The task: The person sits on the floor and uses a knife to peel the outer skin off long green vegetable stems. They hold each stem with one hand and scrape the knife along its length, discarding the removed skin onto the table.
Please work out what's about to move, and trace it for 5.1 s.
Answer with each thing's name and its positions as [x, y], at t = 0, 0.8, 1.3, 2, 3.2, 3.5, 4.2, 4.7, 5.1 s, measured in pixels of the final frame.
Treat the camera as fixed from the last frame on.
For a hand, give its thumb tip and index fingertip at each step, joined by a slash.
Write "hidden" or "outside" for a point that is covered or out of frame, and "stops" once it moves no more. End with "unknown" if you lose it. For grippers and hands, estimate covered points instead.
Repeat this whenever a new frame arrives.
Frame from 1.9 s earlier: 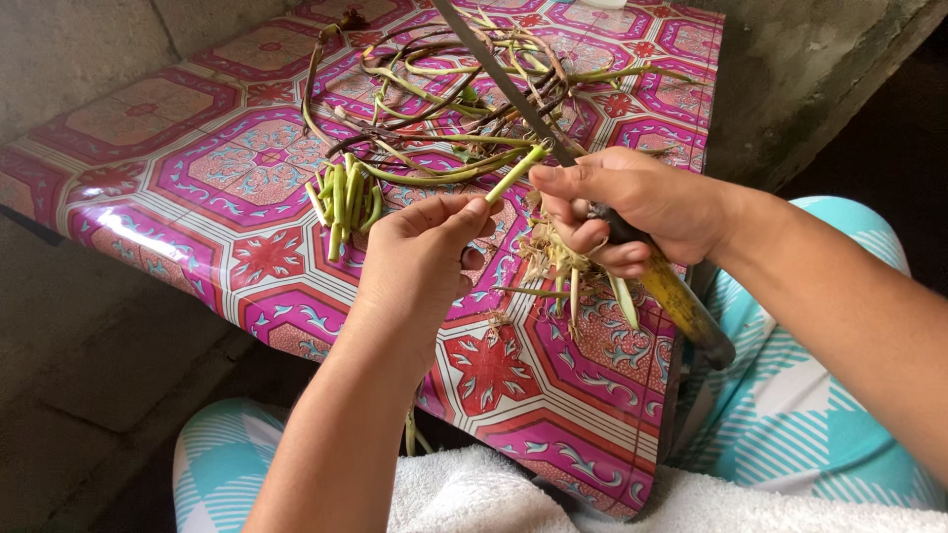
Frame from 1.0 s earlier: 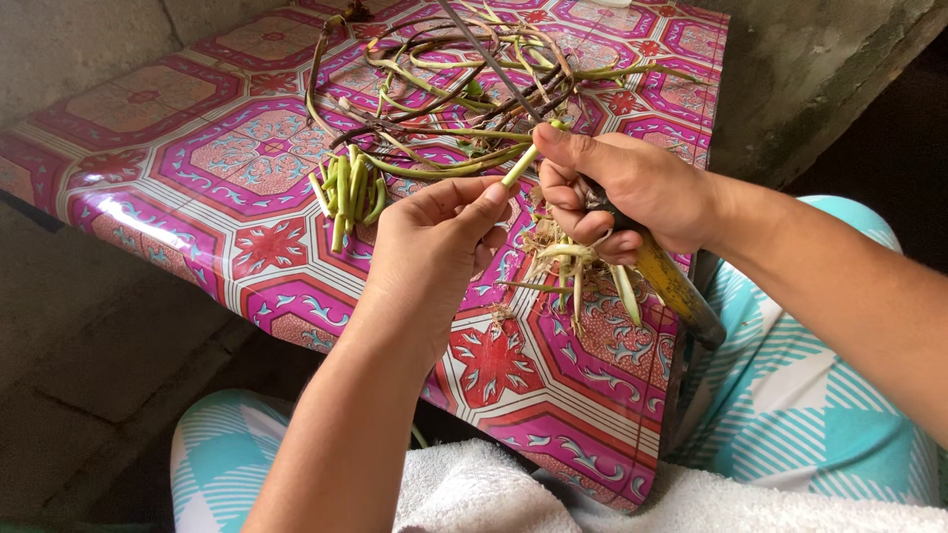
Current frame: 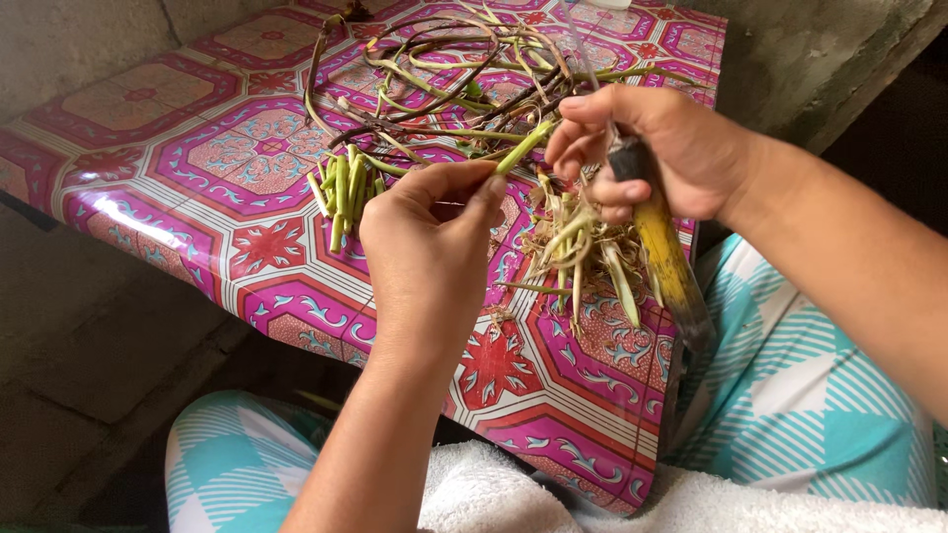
long knife with yellow and black handle: [625, 152] [606, 140] [641, 136] [596, 191] [616, 182] [615, 189] [648, 152] [611, 164] [593, 183]
long green vegetable stem: [504, 169] [498, 187] [472, 214] [541, 174] [562, 152] [557, 148] [545, 145] [501, 284] [480, 287]
left hand: [499, 178]/[495, 169] [491, 193]/[497, 200] [525, 205]/[519, 203] [531, 168]/[539, 173] [555, 162]/[555, 151] [550, 163]/[548, 147] [542, 158]/[535, 148] [496, 166]/[525, 176] [467, 140]/[492, 149]
right hand: [574, 106]/[563, 156] [570, 104]/[575, 135] [628, 95]/[616, 125] [584, 178]/[536, 166] [598, 119]/[541, 137] [588, 120]/[591, 184] [591, 113]/[588, 141] [551, 128]/[539, 156] [537, 156]/[534, 187]

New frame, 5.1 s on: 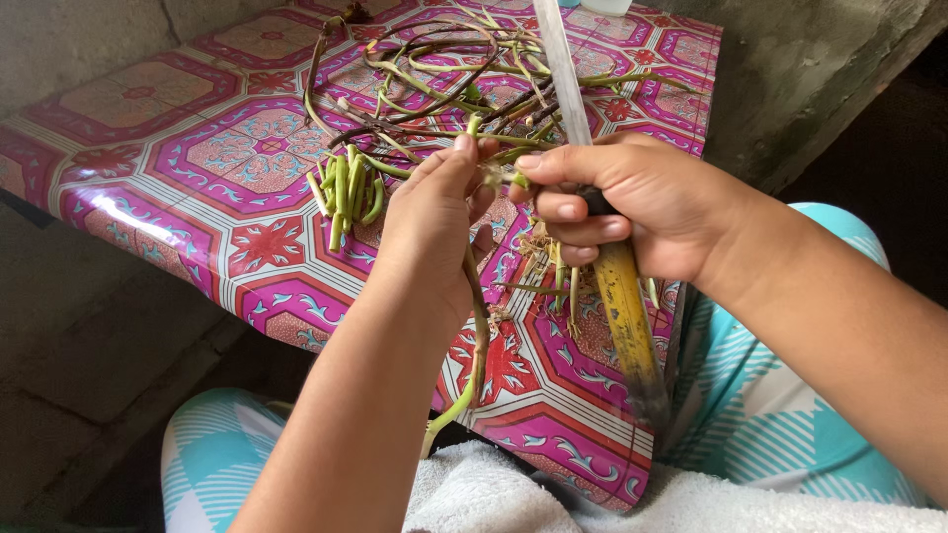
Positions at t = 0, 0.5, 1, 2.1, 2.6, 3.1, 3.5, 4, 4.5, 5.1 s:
long knife with yellow and black handle: [588, 187] [644, 170] [678, 144] [621, 174] [623, 172] [628, 143] [612, 122] [626, 121] [658, 120] [620, 109]
long green vegetable stem: [476, 289] [491, 287] [485, 295] [524, 294] [496, 293] [506, 288] [509, 280] [499, 277] [498, 278] [517, 275]
left hand: [464, 143]/[488, 152] [460, 142]/[482, 151] [462, 151]/[491, 149] [540, 212]/[555, 219] [504, 192]/[516, 193] [507, 177]/[519, 184] [518, 180]/[530, 173] [493, 181]/[514, 180] [487, 183]/[506, 171] [526, 182]/[533, 148]
right hand: [533, 159]/[530, 189] [596, 208]/[604, 244] [606, 146]/[649, 166] [567, 203]/[567, 210] [578, 136]/[574, 200] [598, 91]/[579, 133] [569, 93]/[590, 146] [599, 84]/[619, 164] [636, 54]/[632, 119] [572, 98]/[604, 138]

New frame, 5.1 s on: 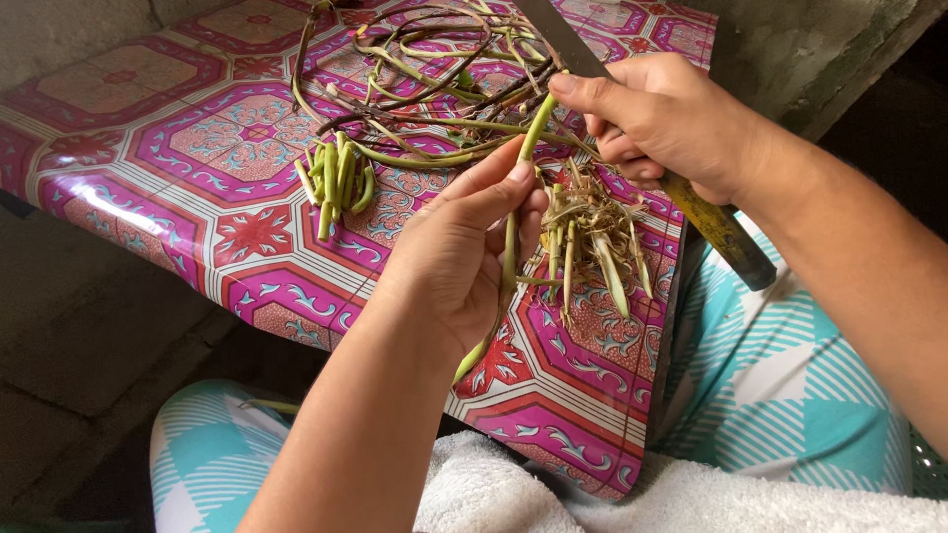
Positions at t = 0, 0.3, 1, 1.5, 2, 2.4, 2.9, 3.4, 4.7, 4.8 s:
long knife with yellow and black handle: [615, 98] [620, 100] [619, 104] [603, 115] [595, 110] [581, 131] [568, 140] [564, 150] [619, 111] [619, 107]
long green vegetable stem: [510, 266] [511, 268] [508, 268] [499, 269] [506, 269] [502, 272] [503, 278] [503, 280] [535, 186] [534, 185]
left hand: [519, 171]/[526, 138] [529, 175]/[536, 143] [533, 176]/[540, 146] [505, 172]/[512, 141] [510, 178]/[517, 149] [500, 168]/[516, 143] [495, 175]/[512, 154] [487, 178]/[505, 161] [539, 199]/[539, 162] [541, 199]/[539, 163]
right hand: [566, 85]/[598, 128] [570, 87]/[605, 135] [578, 76]/[606, 141] [578, 89]/[600, 162] [577, 90]/[588, 144] [559, 129]/[566, 155] [556, 139]/[572, 163] [550, 151]/[569, 175] [572, 100]/[646, 146] [579, 103]/[643, 155]

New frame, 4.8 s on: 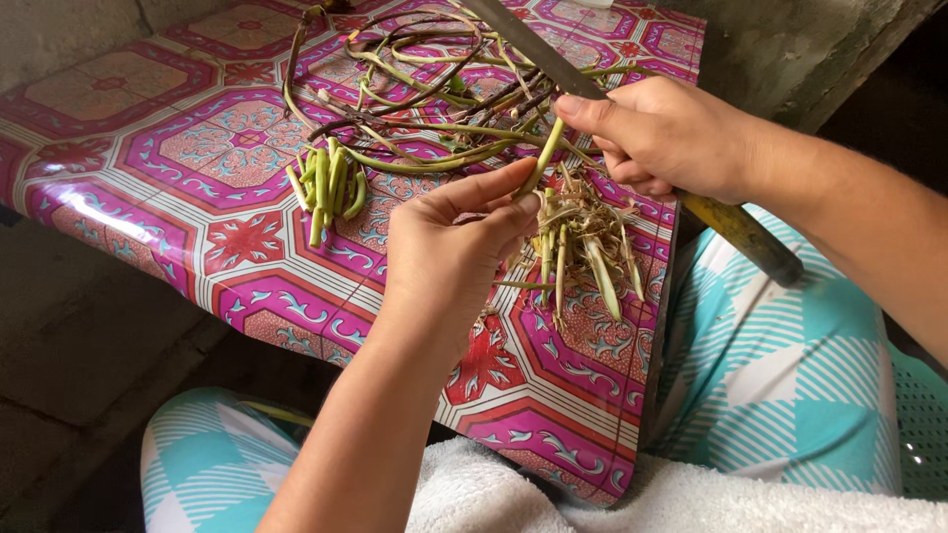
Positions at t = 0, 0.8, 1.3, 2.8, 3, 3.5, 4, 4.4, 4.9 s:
long knife with yellow and black handle: [610, 113] [614, 103] [603, 116] [613, 120] [613, 117] [611, 117] [608, 116] [600, 130] [608, 119]
left hand: [534, 204]/[532, 168] [531, 198]/[526, 158] [532, 186]/[527, 155] [529, 213]/[520, 196] [524, 209]/[516, 191] [509, 207]/[509, 185] [505, 197]/[502, 176] stops
right hand: [571, 109]/[635, 160] [576, 101]/[628, 158] [568, 122]/[626, 172] [552, 135]/[605, 160] [554, 130]/[601, 155] [558, 120]/[601, 150] [558, 117]/[595, 149] [559, 129]/[610, 171] [547, 132]/[610, 158]

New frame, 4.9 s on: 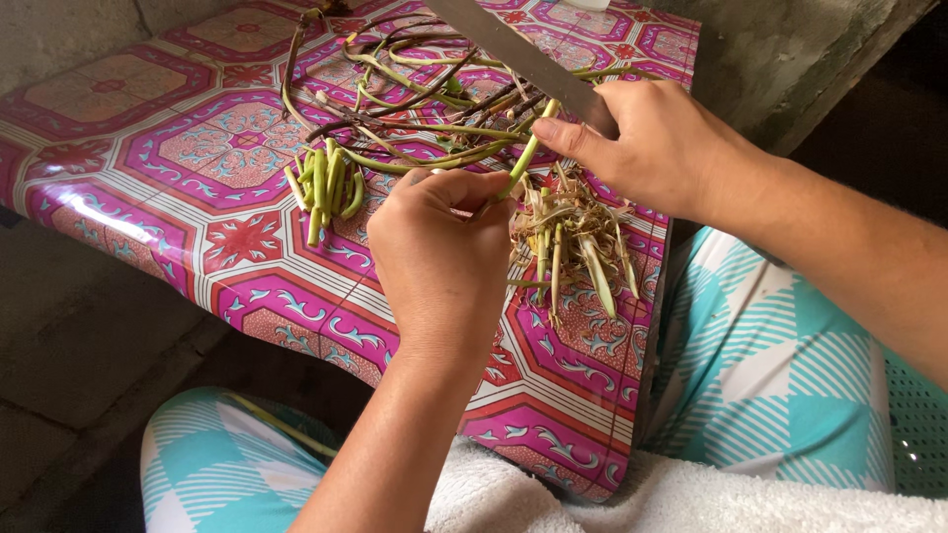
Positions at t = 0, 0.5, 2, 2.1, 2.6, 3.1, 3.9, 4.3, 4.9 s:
long knife with yellow and black handle: [604, 118] [605, 116] [600, 117] [601, 116] [612, 109] [608, 107] [575, 183] [574, 170] [601, 182]
long green vegetable stem: [512, 179] [512, 178] [515, 169] [514, 168] [519, 169] [519, 170] [484, 185] [464, 169] [462, 272]
left hand: [507, 194]/[496, 177] [503, 194]/[497, 176] [502, 192]/[498, 174] [500, 192]/[497, 173] [505, 194]/[502, 172] [504, 192]/[504, 171] [488, 187]/[481, 167] [462, 178]/[481, 200] [474, 178]/[495, 188]
right hand: [544, 131]/[607, 157] [553, 116]/[599, 151] [552, 115]/[610, 157] [556, 117]/[611, 163] [555, 113]/[618, 151] [562, 106]/[612, 142] [542, 188]/[596, 236] [543, 169]/[586, 217] [601, 177]/[594, 195]

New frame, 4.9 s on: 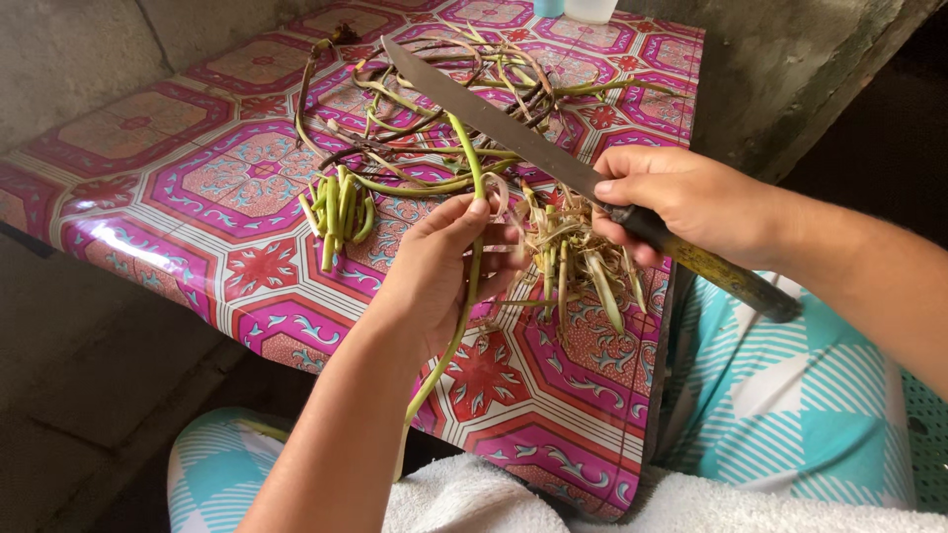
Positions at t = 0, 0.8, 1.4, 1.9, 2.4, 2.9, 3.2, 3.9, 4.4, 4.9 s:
long knife with yellow and black handle: [607, 195] [617, 104] [611, 131] [601, 147] [600, 153] [577, 154] [592, 158] [588, 158] [589, 162] [600, 161]
long green vegetable stem: [472, 289] [464, 307] [457, 323] [451, 318] [450, 315] [452, 317] [451, 316] [471, 321] stops
left hand: [481, 197]/[502, 205] [494, 218]/[504, 221] [495, 218]/[499, 223] [471, 215]/[482, 223] [473, 211]/[483, 216] [477, 214]/[487, 218] [476, 215]/[487, 221] [508, 218]/[523, 233] [509, 222]/[522, 236] [501, 220]/[514, 233]
right hand: [606, 190]/[601, 208] [574, 104]/[591, 122] [567, 135]/[594, 158] [555, 156]/[588, 174] [555, 164]/[586, 180] [564, 149]/[575, 182] [555, 162]/[568, 172] [555, 155]/[576, 168] [553, 159]/[576, 184] [541, 179]/[586, 181]

